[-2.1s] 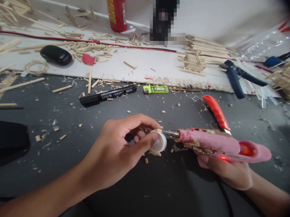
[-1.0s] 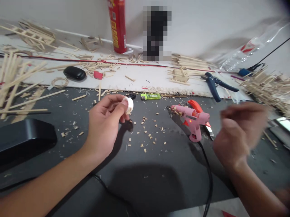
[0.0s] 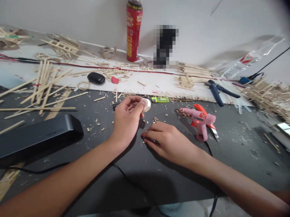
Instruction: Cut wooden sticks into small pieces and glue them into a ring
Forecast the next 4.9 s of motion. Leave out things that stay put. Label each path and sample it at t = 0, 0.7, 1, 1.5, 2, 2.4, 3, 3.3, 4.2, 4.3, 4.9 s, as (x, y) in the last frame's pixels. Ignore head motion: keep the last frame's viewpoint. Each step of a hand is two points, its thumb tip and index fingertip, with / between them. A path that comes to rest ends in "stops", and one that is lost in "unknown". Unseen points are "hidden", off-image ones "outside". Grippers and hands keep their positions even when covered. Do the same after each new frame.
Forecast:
white bottle cap with ring of wood pieces: (146, 105) (155, 113) (156, 114) (160, 121) (165, 125) (166, 126) (166, 126) (165, 126) (158, 122) (159, 123) (160, 124)
small cut wood piece: (143, 140) (178, 121) (179, 120) (179, 117) (171, 120) (169, 121) (167, 123) (167, 122) hidden hidden hidden
left hand: (147, 101)/(145, 103) (155, 107)/(153, 107) (155, 108)/(153, 108) (157, 117)/(158, 113) (162, 121)/(165, 119) (163, 121)/(167, 120) (162, 123)/(166, 122) (162, 122)/(166, 123) (160, 119)/(163, 112) (161, 120)/(163, 114) (165, 121)/(163, 114)
right hand: (147, 138)/(143, 139) (178, 122)/(178, 119) (179, 120)/(180, 118) (180, 116)/(179, 117) (171, 120)/(174, 120) (171, 122)/(175, 123) (168, 123)/(173, 124) (167, 122)/(171, 122) (202, 131)/(203, 125) (196, 127)/(196, 127) (196, 123)/(199, 126)

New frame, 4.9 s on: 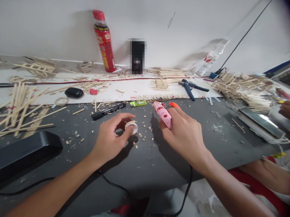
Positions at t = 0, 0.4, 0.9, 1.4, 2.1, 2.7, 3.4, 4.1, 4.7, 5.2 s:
white bottle cap with ring of wood pieces: (132, 128) (129, 124) (132, 126) (136, 129) (137, 130) (137, 129) (136, 128) (125, 117) (124, 117) (123, 118)
pink hot glue gun: (164, 115) (174, 116) (170, 120) (173, 124) (173, 126) (171, 125) (172, 122) (164, 111) stops
left hand: (135, 125)/(134, 119) (130, 121)/(128, 118) (131, 123)/(130, 121) (137, 127)/(136, 124) (138, 125)/(137, 124) (138, 126)/(137, 124) (136, 124)/(135, 123) (126, 113)/(124, 114) (125, 113)/(122, 114) (124, 114)/(121, 115)
right hand: (165, 122)/(167, 124) (162, 126)/(163, 127) (163, 129)/(162, 129) (165, 134)/(168, 137) (164, 135)/(170, 137) (162, 135)/(169, 137) (162, 130)/(170, 134) (177, 111)/(187, 105) (142, 116)/(141, 121) (141, 116)/(137, 116)

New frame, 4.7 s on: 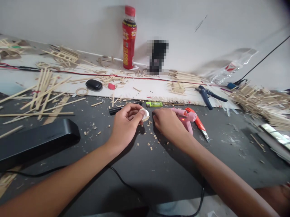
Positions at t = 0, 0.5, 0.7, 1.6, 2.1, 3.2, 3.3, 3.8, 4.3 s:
white bottle cap with ring of wood pieces: (145, 115) (145, 116) (149, 120) (157, 131) (157, 132) (159, 133) (159, 133) (133, 102) (145, 115)
small cut wood piece: hidden (159, 116) (167, 119) (162, 125) (162, 126) (161, 128) (161, 128) hidden hidden
left hand: (147, 111)/(143, 111) (147, 112)/(143, 112) (150, 117)/(147, 116) (157, 128)/(155, 125) (157, 128)/(157, 127) (158, 129)/(159, 130) (157, 129)/(160, 131) (128, 94)/(133, 93) (145, 113)/(143, 109)
right hand: (158, 117)/(156, 122) (162, 116)/(157, 115) (166, 119)/(167, 116) (161, 126)/(164, 124) (161, 128)/(163, 126) (160, 130)/(163, 128) (159, 131)/(162, 129) (160, 130)/(161, 134) (175, 133)/(169, 129)

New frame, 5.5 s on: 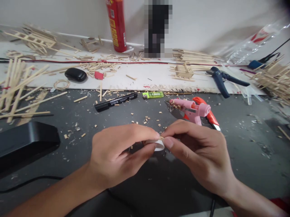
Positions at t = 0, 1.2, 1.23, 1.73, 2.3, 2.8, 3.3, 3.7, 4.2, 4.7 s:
white bottle cap with ring of wood pieces: (157, 144) (146, 123) (146, 123) (148, 127) (151, 131) (152, 132) stops
pink hot glue gun: (192, 110) (193, 110) (193, 110) (200, 118) (202, 133) (199, 133) (201, 134) stops
left hand: (155, 140)/(158, 140) (146, 119)/(141, 106) (147, 119)/(141, 107) (149, 124)/(147, 119) (152, 124)/(152, 123) (153, 125)/(151, 125) (154, 125)/(152, 125) stops
right hand: (161, 139)/(163, 143) (190, 124)/(192, 114) unknown

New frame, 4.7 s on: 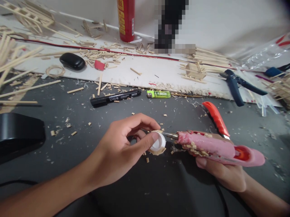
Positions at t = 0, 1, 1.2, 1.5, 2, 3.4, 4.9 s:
white bottle cap with ring of wood pieces: (157, 142) (149, 129) (144, 121) (127, 105) (142, 122) (155, 146) (157, 150)
pink hot glue gun: (216, 149) (216, 131) (215, 127) (215, 121) stops
small cut wood piece: hidden hidden hidden hidden hidden (173, 144) (164, 147)
left hand: (160, 133)/(157, 132) (152, 120)/(150, 119) (145, 113)/(144, 111) (131, 101)/(128, 100) (145, 116)/(140, 115) (150, 143)/(155, 147) (153, 146)/(160, 150)

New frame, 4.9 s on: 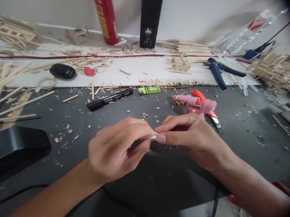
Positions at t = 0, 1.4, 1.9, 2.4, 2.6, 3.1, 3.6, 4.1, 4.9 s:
white bottle cap with ring of wood pieces: (151, 137) (148, 131) (140, 123) (141, 124) (142, 124) (146, 128) (149, 129) stops
pink hot glue gun: (197, 104) (197, 104) (197, 108) (205, 118) (209, 123) (199, 128) (198, 128) stops
small cut wood piece: (155, 133) (155, 126) hidden hidden hidden hidden hidden hidden hidden
left hand: (147, 134)/(153, 136) (148, 125)/(148, 124) (144, 118)/(145, 113) (144, 119)/(146, 117) (146, 118)/(145, 115) (148, 121)/(150, 119) (150, 123)/(153, 119) (149, 122)/(153, 120) (151, 120)/(149, 122)
right hand: (153, 142)/(155, 133) (153, 131)/(154, 128) (204, 121)/(207, 116) unknown

